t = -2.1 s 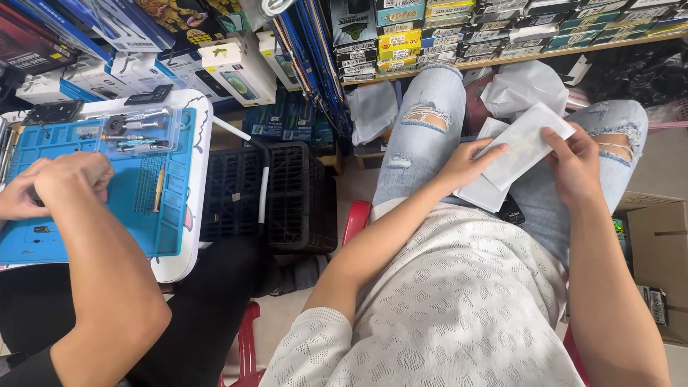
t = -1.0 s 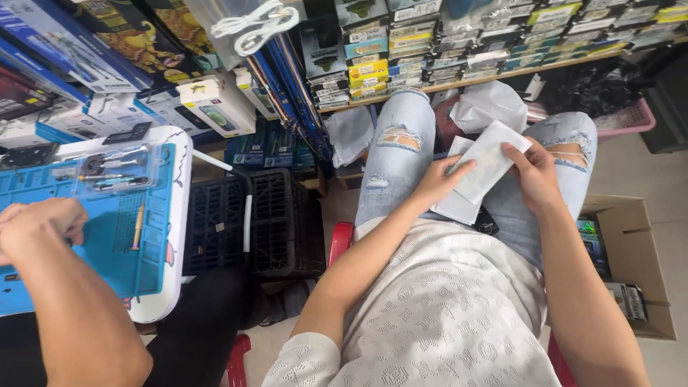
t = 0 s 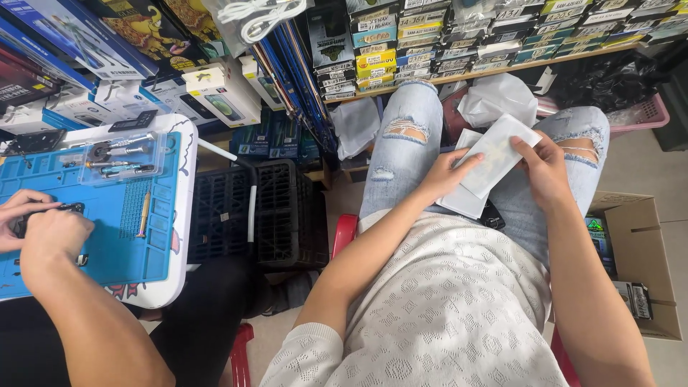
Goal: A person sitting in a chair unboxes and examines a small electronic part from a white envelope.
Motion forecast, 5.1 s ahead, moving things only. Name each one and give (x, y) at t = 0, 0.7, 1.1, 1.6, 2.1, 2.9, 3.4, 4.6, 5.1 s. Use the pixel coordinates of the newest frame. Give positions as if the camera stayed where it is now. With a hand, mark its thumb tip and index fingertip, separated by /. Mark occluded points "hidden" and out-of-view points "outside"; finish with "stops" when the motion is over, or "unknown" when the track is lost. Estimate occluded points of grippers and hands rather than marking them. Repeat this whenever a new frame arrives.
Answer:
white envelope: (497, 156) (495, 154) (496, 154) (495, 155) (495, 156) (517, 148) outside hidden hidden
white envelope: hidden hidden hidden hidden hidden hidden (475, 176) (490, 173) (493, 164)
stack of white envelopes: (464, 193) (464, 192) (464, 191) (463, 193) (462, 193) (466, 189) (473, 176) (479, 163) (472, 180)
left hand: (482, 156)/(488, 154) (481, 155)/(487, 152) (482, 155)/(488, 153) (482, 156)/(486, 153) (481, 155)/(487, 154) (470, 157)/(475, 151) (487, 170)/(489, 167) (499, 167)/(496, 150) (501, 163)/(495, 167)
right hand: (514, 138)/(512, 137) (514, 138)/(512, 138) (513, 139)/(511, 137) (513, 138)/(512, 139) (511, 139)/(510, 138) (541, 133)/(541, 124) outside (531, 132)/(533, 131) (522, 138)/(521, 137)

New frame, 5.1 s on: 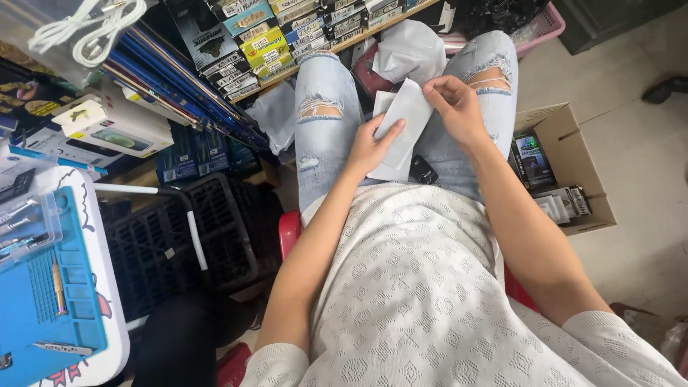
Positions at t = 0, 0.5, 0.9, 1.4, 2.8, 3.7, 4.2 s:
white envelope: (404, 123) (402, 131) (406, 129) (398, 131) (374, 121) (374, 119) (390, 126)
black screen protector with gold logo: hidden hidden (433, 83) (440, 86) (400, 80) (398, 80) (422, 97)
left hand: (409, 120)/(407, 126) (409, 122)/(408, 128) (410, 119)/(411, 126) (397, 117)/(405, 125) (380, 107)/(388, 118) (376, 109)/(385, 116) (395, 120)/(400, 115)
right hand: (423, 89)/(423, 88) (418, 97)/(414, 103) (430, 81)/(430, 86) (456, 68)/(447, 68) (404, 127)/(389, 118) (403, 125)/(386, 115) (432, 81)/(435, 47)

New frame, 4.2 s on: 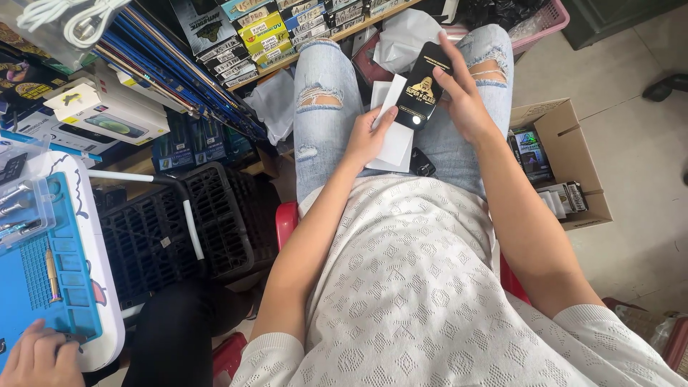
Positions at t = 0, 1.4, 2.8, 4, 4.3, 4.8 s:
white envelope: (390, 116) (373, 109) (399, 128) (398, 130) (403, 121) (399, 117)
black screen protector with gold logo: (424, 86) (400, 68) (445, 58) (415, 78) (423, 70) hidden
stack of white envelopes: (391, 140) (386, 132) (383, 117) (384, 114) (385, 122) (386, 126)
left hand: (395, 109)/(401, 105) (378, 98)/(386, 104) (402, 107)/(403, 124) (403, 103)/(406, 116) (403, 106)/(406, 113) (398, 104)/(402, 111)
right hand: (435, 69)/(439, 34) (406, 111)/(397, 108) (439, 70)/(447, 62) (425, 88)/(431, 52) (433, 79)/(442, 43) (418, 99)/(412, 80)

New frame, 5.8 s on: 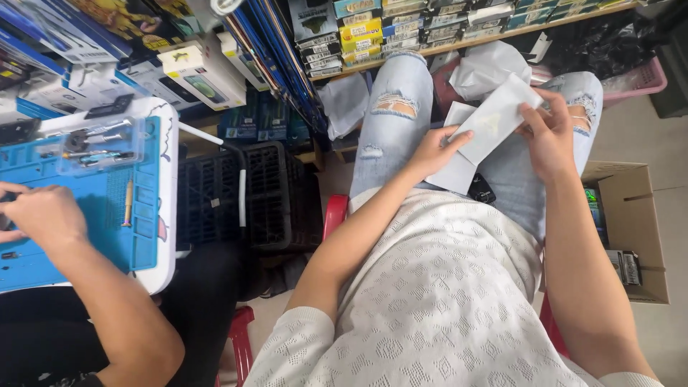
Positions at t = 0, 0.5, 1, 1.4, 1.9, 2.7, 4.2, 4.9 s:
white envelope: (496, 119) (495, 120) (512, 115) (596, 97) (556, 102) (555, 103) (591, 265) hidden
stack of white envelopes: (454, 161) (455, 162) (458, 161) (460, 153) (461, 151) (462, 152) (470, 150) (459, 144)
left hand: (471, 133)/(475, 142) (471, 133)/(480, 135) (473, 133)/(480, 133) (471, 147)/(483, 143) (469, 146)/(482, 143) (470, 147)/(483, 143) (482, 147)/(491, 145) (474, 141)/(481, 134)
right hand: (523, 106)/(530, 96) (522, 107)/(530, 96) (538, 103)/(548, 92) (621, 104)/(631, 88) (590, 97)/(598, 92) (591, 99)/(598, 95) (577, 272)/(582, 266) (625, 120)/(623, 115)

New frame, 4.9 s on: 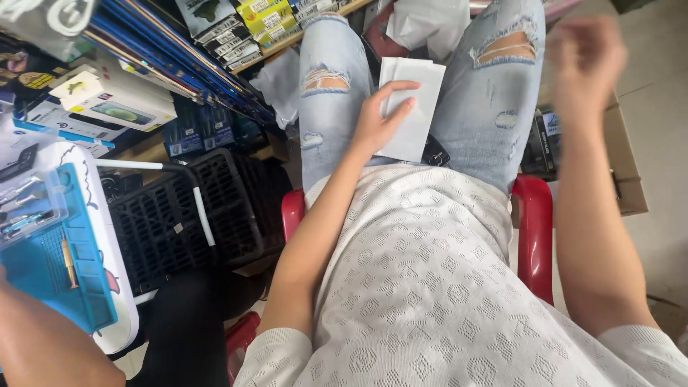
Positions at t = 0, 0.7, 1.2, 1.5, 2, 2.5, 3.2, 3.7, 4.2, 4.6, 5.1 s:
black screen protector with gold logo: hidden hidden (437, 64) (439, 63) (455, 51) (511, 17) (434, 53) (432, 50) (427, 51) (436, 55) (424, 45)
left hand: (412, 100)/(418, 90) (410, 96)/(416, 95) (413, 100)/(419, 91) (418, 106)/(420, 93) (419, 107)/(419, 102) (409, 97)/(412, 88) (401, 91)/(405, 102) (400, 90)/(410, 90) (398, 89)/(400, 102) (403, 93)/(405, 106) (389, 87)/(396, 88)
right hand: (565, 36)/(563, 31) (447, 54)/(444, 58) (435, 70)/(443, 65) (437, 68)/(442, 58) (466, 39)/(471, 41) (538, 12)/(525, 6) (444, 51)/(451, 10) (437, 58)/(419, 39) (406, 95)/(393, 63) (445, 50)/(441, 19) (407, 102)/(392, 79)

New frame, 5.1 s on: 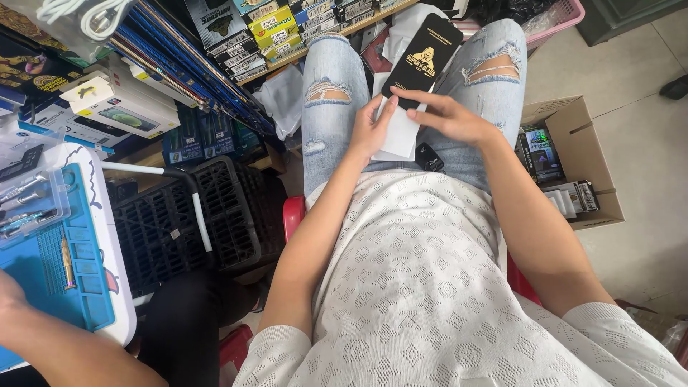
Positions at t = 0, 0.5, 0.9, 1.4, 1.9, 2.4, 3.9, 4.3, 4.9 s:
black screen protector with gold logo: (423, 61) (425, 63) (412, 54) (429, 69) (432, 68) (427, 69) (471, 44) (454, 48) (446, 56)
stack of white envelopes: (389, 127) (390, 125) (386, 122) (392, 123) (393, 126) (389, 125) (388, 112) stops
left hand: (389, 99)/(395, 100) (397, 96)/(401, 100) (393, 92)/(400, 94) (400, 100)/(408, 106) (403, 102)/(410, 104) (400, 102)/(409, 101) (399, 101)/(407, 112) (398, 100)/(407, 104) (399, 102)/(398, 119)
right hand: (407, 111)/(393, 91) (430, 78)/(430, 43) (408, 111)/(395, 102) (439, 67)/(453, 28) (421, 99)/(408, 75) (409, 99)/(400, 69) (473, 51)/(475, 41) (453, 61)/(467, 66) (441, 75)/(443, 68)

